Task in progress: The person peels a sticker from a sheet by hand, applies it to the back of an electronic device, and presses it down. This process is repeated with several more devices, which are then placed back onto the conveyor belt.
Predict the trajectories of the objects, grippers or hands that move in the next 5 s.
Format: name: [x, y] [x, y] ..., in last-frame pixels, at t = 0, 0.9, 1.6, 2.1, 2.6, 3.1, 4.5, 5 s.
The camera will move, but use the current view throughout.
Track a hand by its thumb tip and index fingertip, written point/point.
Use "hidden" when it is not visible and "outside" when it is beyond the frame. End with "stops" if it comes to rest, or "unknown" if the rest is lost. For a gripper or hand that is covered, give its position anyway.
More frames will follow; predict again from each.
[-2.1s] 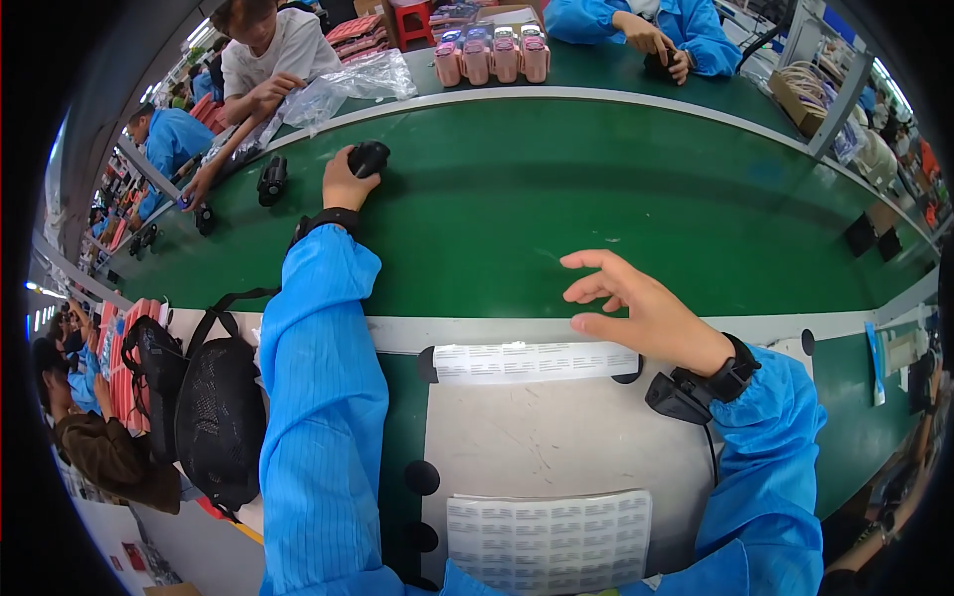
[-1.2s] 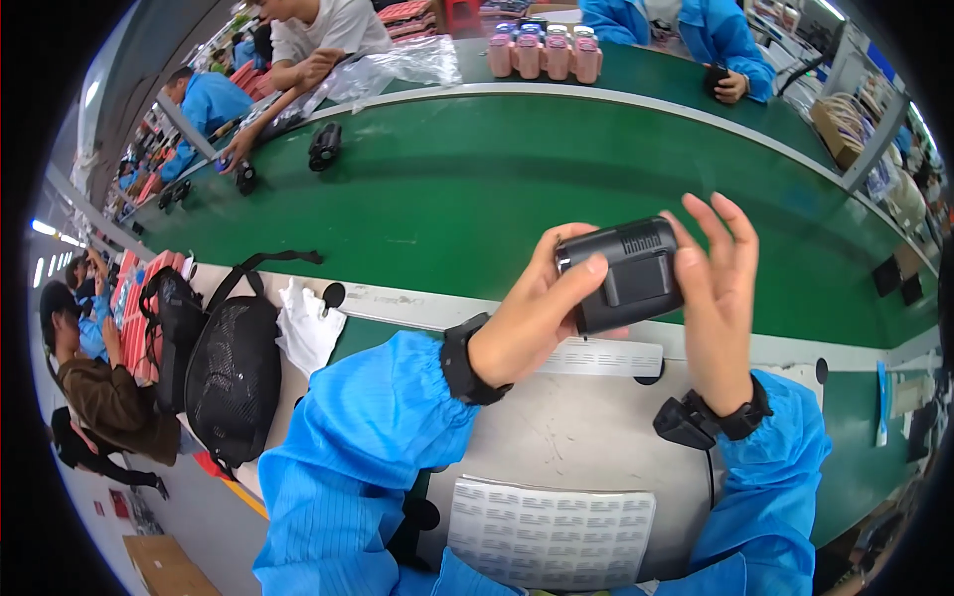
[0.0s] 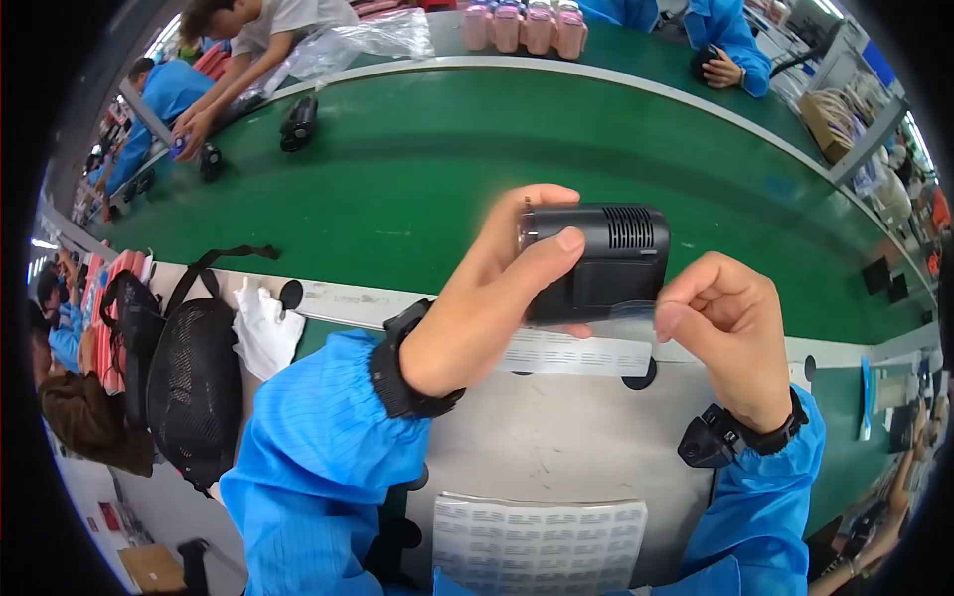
black electronic device: [593, 264] [613, 275] [615, 282] [634, 304] [677, 204] [759, 244] stops
narrow white sticker strip: [566, 355] [566, 355] [566, 355] [566, 355] [564, 355] [562, 322] [538, 334] [573, 351]
small clear sticker: hidden hidden hidden hidden hidden hidden [568, 240] [580, 266]
left hand: [569, 232]/[572, 198] [601, 326]/[576, 210] [592, 322]/[567, 213] [583, 262]/[589, 223] [544, 356]/[544, 317] [545, 328]/[534, 308] [533, 325]/[530, 315] [525, 248]/[494, 203]
right hand: [663, 311]/[670, 300] [655, 323]/[669, 318] [653, 307]/[675, 294] [644, 311]/[632, 213] [693, 202]/[709, 177] [608, 322]/[597, 290] [592, 327]/[588, 255] [596, 297]/[596, 271]

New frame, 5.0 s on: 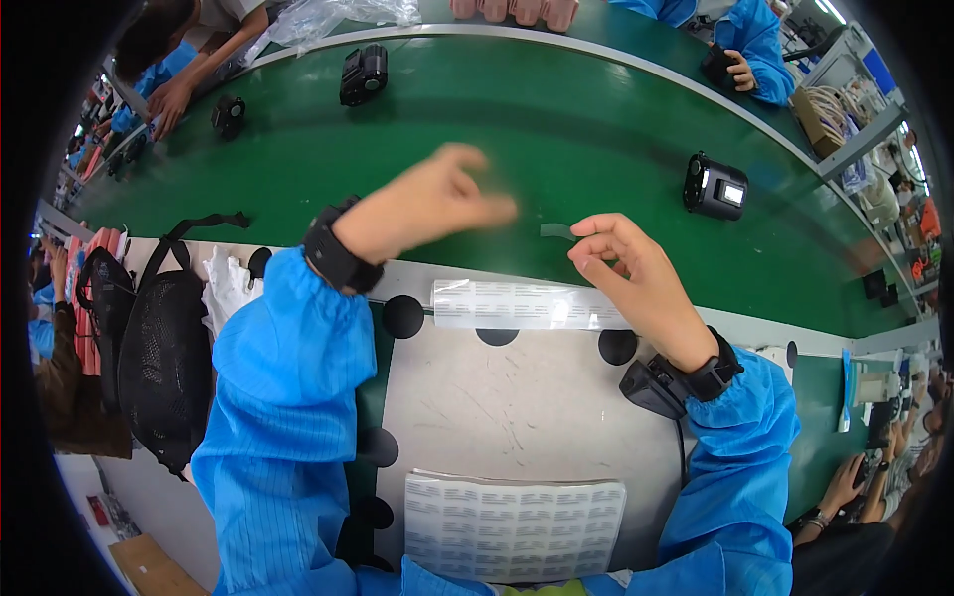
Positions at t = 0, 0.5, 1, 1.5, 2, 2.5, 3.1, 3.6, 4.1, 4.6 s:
black electronic device: [364, 74] [345, 58] [637, 248] [587, 243] [570, 242] [564, 234] [564, 232] [554, 224] [564, 240] [672, 178]
small clear sticker: [556, 231] [546, 228] [625, 177] [725, 118] [598, 271] [593, 264] [591, 262] [587, 249] [581, 264] hidden
left hand: [496, 211]/[463, 166] [369, 68]/[339, 57] [560, 214]/[576, 184] [528, 212]/[558, 168] [547, 221]/[543, 162] [571, 276]/[546, 160] [572, 280]/[542, 169] [562, 256]/[534, 164] [529, 201]/[545, 174] [566, 328]/[581, 253]
right hand: [573, 264]/[574, 238] [568, 254]/[572, 223] [623, 237]/[712, 142] [688, 213]/[721, 142] [625, 275]/[639, 271] [617, 277]/[634, 272] [615, 273]/[630, 275] [624, 250]/[652, 226] [614, 232]/[614, 157] [693, 167]/[689, 154]

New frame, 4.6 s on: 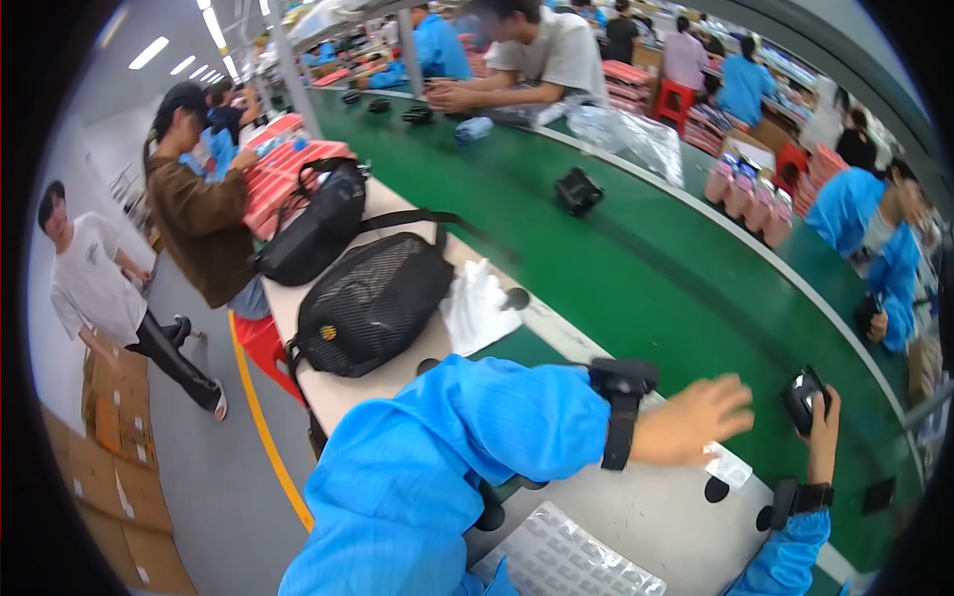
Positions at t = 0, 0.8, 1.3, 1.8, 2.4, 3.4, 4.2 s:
black electronic device: [805, 399] [807, 419] [863, 312] stops
narrow white sticker strip: [718, 460] [718, 460] [718, 460] [718, 460] [718, 460] [714, 432] [718, 429]
left hand: [710, 462]/[746, 419] [677, 520]/[704, 499] [673, 509]/[695, 494] unknown
right hand: [820, 396]/[821, 387] [821, 442]/[831, 418] outside unknown

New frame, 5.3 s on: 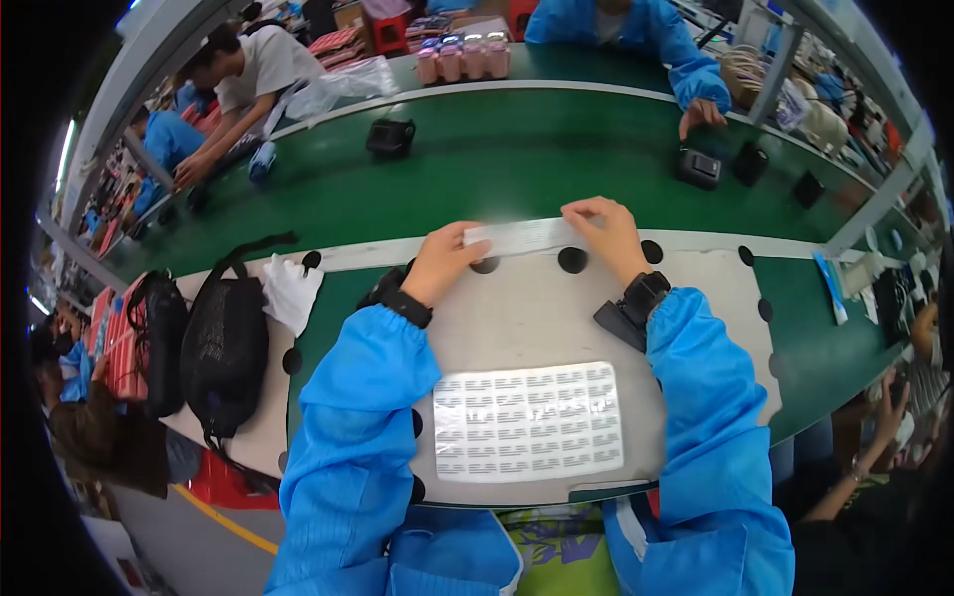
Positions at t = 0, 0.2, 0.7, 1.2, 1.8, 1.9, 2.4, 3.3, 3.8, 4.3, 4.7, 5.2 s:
black electronic device: [391, 137] [391, 137] [391, 137] [391, 137] [391, 137] [391, 137] [391, 137] [391, 137] [391, 137] [391, 137] [465, 124] [471, 159]
narrow white sticker strip: [525, 235] [514, 242] [517, 238] [532, 235] [536, 233] [535, 231] [530, 228] [529, 231] [519, 308] stops
small clear sticker: hidden hidden hidden hidden hidden hidden hidden [526, 216] [513, 218] [517, 199] [520, 182] [525, 159]
left hand: [485, 242]/[484, 227] [485, 248]/[485, 233] [485, 246]/[480, 231] [491, 244]/[484, 230] [492, 244]/[486, 230] [490, 243]/[484, 229] [494, 234]/[490, 225] [485, 223]/[483, 223] [477, 214]/[460, 195] [464, 166]/[436, 145] [483, 140]/[446, 107] [444, 143]/[471, 141]
right hand: [573, 213]/[571, 203] [557, 225]/[555, 218] [550, 227]/[550, 219] [570, 290]/[553, 255] [597, 370]/[537, 373] [615, 384]/[562, 410] [566, 204]/[558, 192] [550, 211]/[546, 206] [534, 200]/[533, 202] [524, 240]/[524, 244] [519, 211]/[516, 212] [544, 163]/[541, 154]

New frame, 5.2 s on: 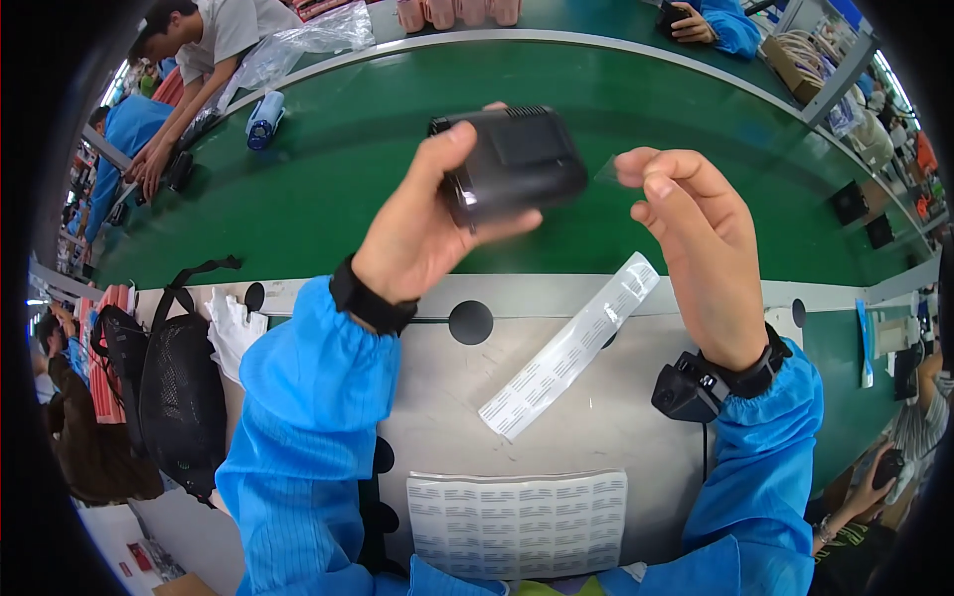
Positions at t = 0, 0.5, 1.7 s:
black electronic device: [510, 164] [527, 232] [448, 256]
small clear sticker: [605, 170] [685, 94] [507, 277]
left hand: [454, 122]/[499, 117] [502, 216]/[519, 162] [483, 286]/[448, 177]
right hand: [644, 187]/[632, 163] [661, 180]/[674, 116] [530, 287]/[549, 280]

